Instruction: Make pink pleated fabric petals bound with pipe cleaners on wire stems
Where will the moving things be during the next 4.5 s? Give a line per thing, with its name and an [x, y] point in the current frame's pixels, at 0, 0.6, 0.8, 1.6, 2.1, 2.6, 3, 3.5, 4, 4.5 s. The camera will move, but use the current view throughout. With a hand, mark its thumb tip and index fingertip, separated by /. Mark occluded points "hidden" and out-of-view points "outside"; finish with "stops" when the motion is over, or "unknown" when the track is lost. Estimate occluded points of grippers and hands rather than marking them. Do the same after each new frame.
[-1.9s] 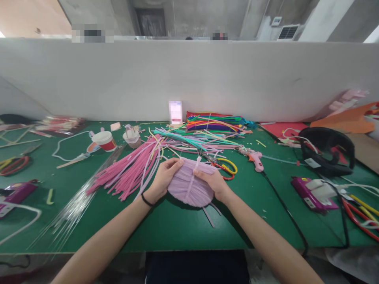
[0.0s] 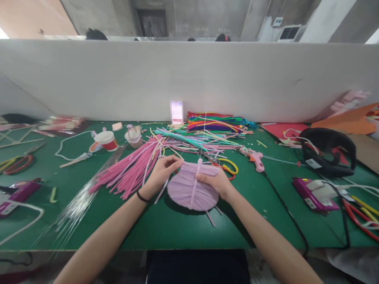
light pink pleated petal on wire stem: [194, 186] [193, 184] [194, 183] [191, 179] [194, 198] [196, 200] [197, 202] [196, 203] [196, 202] [187, 173]
left hand: [183, 163]/[183, 166] [186, 164]/[183, 169] [188, 165]/[186, 168] [182, 161]/[183, 162] [188, 163]/[187, 167] [194, 171]/[192, 172] [196, 176]/[194, 171] [194, 176]/[193, 169] [193, 176]/[191, 169] [174, 156]/[173, 156]
right hand: [196, 177]/[194, 171] [196, 175]/[195, 169] [196, 175]/[195, 169] [205, 162]/[202, 162] [195, 172]/[194, 172] [193, 174]/[193, 173] [199, 166]/[195, 172] [200, 166]/[193, 171] [199, 168]/[192, 171] [207, 159]/[207, 154]

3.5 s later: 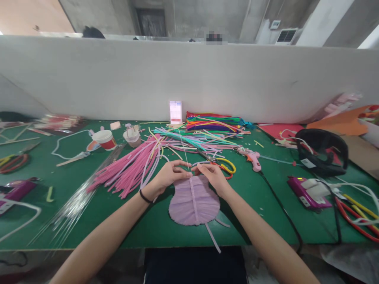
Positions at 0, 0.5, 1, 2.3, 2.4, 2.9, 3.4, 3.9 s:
light pink pleated petal on wire stem: [194, 201] [194, 201] [186, 172] [196, 156] [196, 155] [209, 147] [199, 161] [197, 163]
left hand: [193, 175]/[191, 168] [191, 175]/[190, 169] [173, 155]/[172, 155] [181, 162]/[183, 158] [180, 161]/[183, 157] [186, 175]/[190, 157] [188, 171]/[192, 167] [194, 183]/[196, 176]
right hand: [198, 165]/[191, 170] [197, 167]/[190, 170] [206, 158]/[206, 154] [213, 155]/[212, 150] [214, 154]/[212, 150] [222, 150]/[218, 149] [213, 153]/[209, 152] [211, 155]/[207, 154]

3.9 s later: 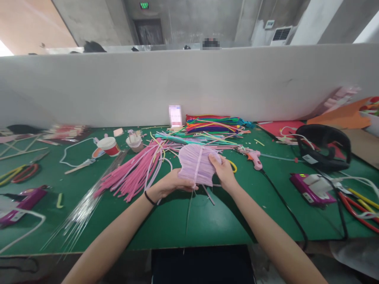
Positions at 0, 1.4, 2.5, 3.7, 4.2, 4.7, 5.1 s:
light pink pleated petal on wire stem: [198, 164] [182, 150] [175, 153] [172, 155] stops
red and yellow handled scissors: [233, 166] [233, 166] [216, 164] [219, 158] [217, 161] [216, 166] [215, 165]
left hand: [195, 184]/[198, 177] [187, 166]/[188, 162] [174, 160]/[175, 152] [170, 159]/[172, 151] stops
right hand: [211, 156]/[207, 155] [198, 165]/[195, 169] [223, 166]/[223, 159] [219, 165]/[222, 164] [218, 167]/[224, 168] [214, 169]/[219, 171] [213, 170]/[214, 172]

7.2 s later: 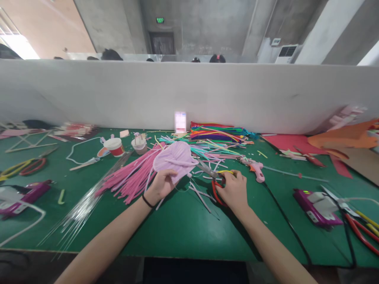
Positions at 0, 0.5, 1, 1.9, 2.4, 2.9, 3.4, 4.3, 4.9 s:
red and yellow handled scissors: [216, 177] [215, 176] [216, 176] [212, 177] [211, 177] [212, 176] [212, 176] [210, 175] [208, 178]

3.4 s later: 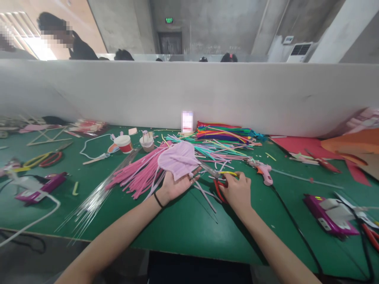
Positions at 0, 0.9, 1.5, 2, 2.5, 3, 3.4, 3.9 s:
light pink pleated petal on wire stem: [179, 159] [180, 157] [180, 160] [174, 157] [176, 156] [178, 155] [190, 162] [191, 164]
red and yellow handled scissors: [217, 176] [216, 175] [213, 178] [216, 176] [220, 174] [217, 175] [231, 183] [231, 183]
left hand: [183, 166]/[191, 158] [169, 157]/[192, 155] [179, 162]/[191, 161] [181, 167]/[184, 161] [182, 168]/[183, 162] [182, 168]/[187, 161] [189, 178]/[196, 174] [190, 176]/[196, 174]
right hand: [221, 183]/[224, 177] [220, 182]/[223, 178] [217, 183]/[221, 179] [219, 180]/[225, 181] [218, 179]/[225, 177] [220, 176]/[220, 176] [207, 171]/[209, 180] [208, 174]/[210, 183]

